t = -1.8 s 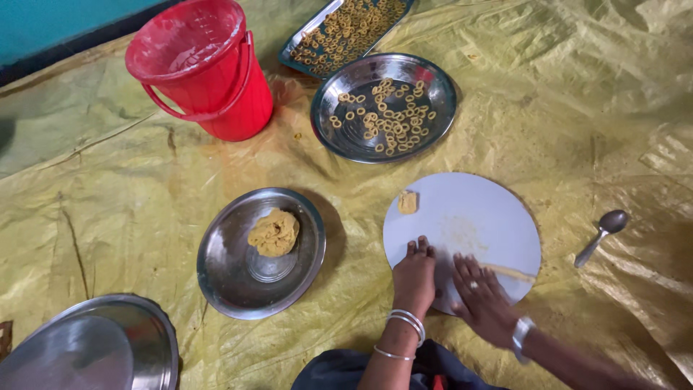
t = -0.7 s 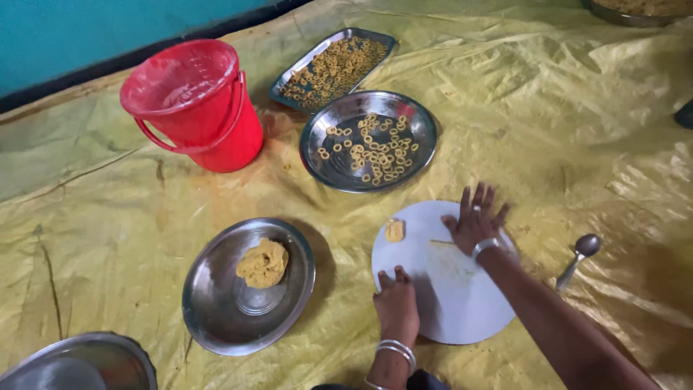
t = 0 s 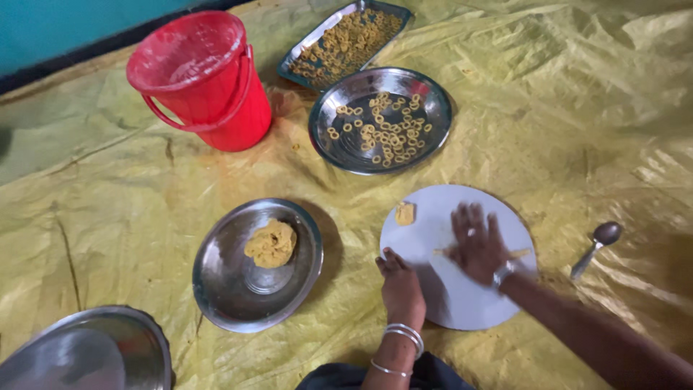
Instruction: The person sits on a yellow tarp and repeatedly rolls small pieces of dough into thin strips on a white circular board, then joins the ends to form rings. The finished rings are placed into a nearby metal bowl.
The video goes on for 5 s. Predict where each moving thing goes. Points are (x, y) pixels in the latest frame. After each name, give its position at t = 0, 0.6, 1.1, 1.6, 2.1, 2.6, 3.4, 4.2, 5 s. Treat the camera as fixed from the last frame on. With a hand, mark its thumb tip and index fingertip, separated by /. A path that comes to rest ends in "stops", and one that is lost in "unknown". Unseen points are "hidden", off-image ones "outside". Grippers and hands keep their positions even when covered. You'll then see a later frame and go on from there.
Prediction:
long yellow dough strip: (484, 253) (485, 268) (472, 242) (481, 257) (484, 280) (481, 266) (479, 268) (475, 257) (455, 280)
left hand: (403, 285)/(391, 254) (406, 282)/(392, 250) (407, 284)/(390, 252) (401, 280)/(381, 247) (404, 288)/(379, 246) (402, 289)/(378, 247) (411, 293)/(379, 248) (411, 291)/(379, 246) (423, 257)/(417, 237)
right hand: (450, 252)/(459, 215) (440, 308)/(447, 255) (422, 268)/(433, 230) (418, 271)/(425, 234) (419, 312)/(429, 265) (420, 305)/(427, 257) (441, 301)/(449, 252) (450, 297)/(453, 243) (440, 240)/(441, 232)

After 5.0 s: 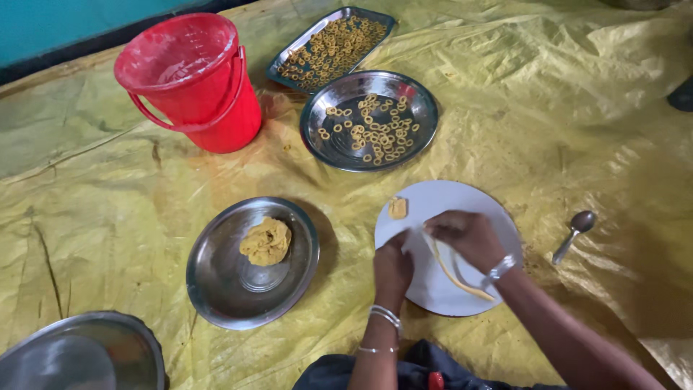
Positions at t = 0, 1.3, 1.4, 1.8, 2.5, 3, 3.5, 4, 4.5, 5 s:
long yellow dough strip: (449, 272) (445, 256) (442, 266) (444, 246) (442, 249) (445, 252) (449, 247) (462, 265) (463, 261) (455, 243)
left hand: (416, 254)/(410, 235) (416, 280)/(400, 239) (419, 275)/(400, 239) (415, 272)/(400, 241) (401, 273)/(392, 245) (396, 268)/(387, 260) (383, 259)/(379, 260) (383, 252)/(380, 254) (383, 251)/(381, 249) (382, 251)/(380, 247)
right hand: (434, 234)/(434, 227) (443, 239)/(461, 203) (446, 254)/(464, 216) (439, 213)/(461, 185) (417, 223)/(440, 191) (417, 226)/(442, 195) (429, 206)/(443, 184) (415, 294)/(424, 249) (423, 289)/(428, 246) (429, 214)/(447, 184)

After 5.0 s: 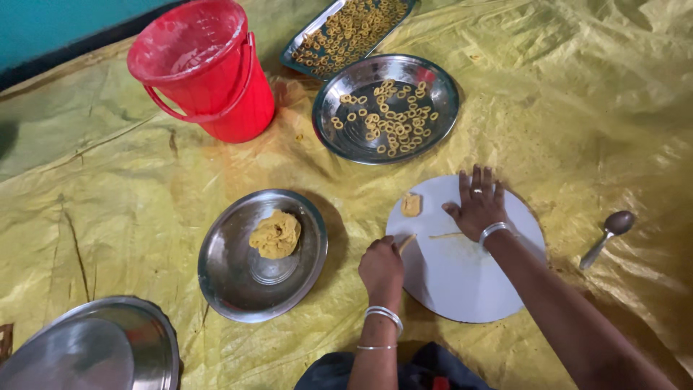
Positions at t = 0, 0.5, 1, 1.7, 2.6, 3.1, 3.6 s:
long yellow dough strip: (472, 235) (478, 265) (474, 258) (475, 269) (468, 251) (474, 249) (489, 237)
left hand: (393, 244)/(391, 238) (393, 242)/(391, 235) (399, 246)/(395, 235) (436, 261)/(434, 247) (439, 246)/(431, 233) (418, 244)/(411, 224) (455, 260)/(450, 246)
right hand: (446, 204)/(466, 171) (468, 252)/(487, 211) (461, 244)/(478, 202) (513, 273)/(514, 259) (509, 263)/(509, 259) (526, 246)/(521, 239) (532, 243)/(532, 236)

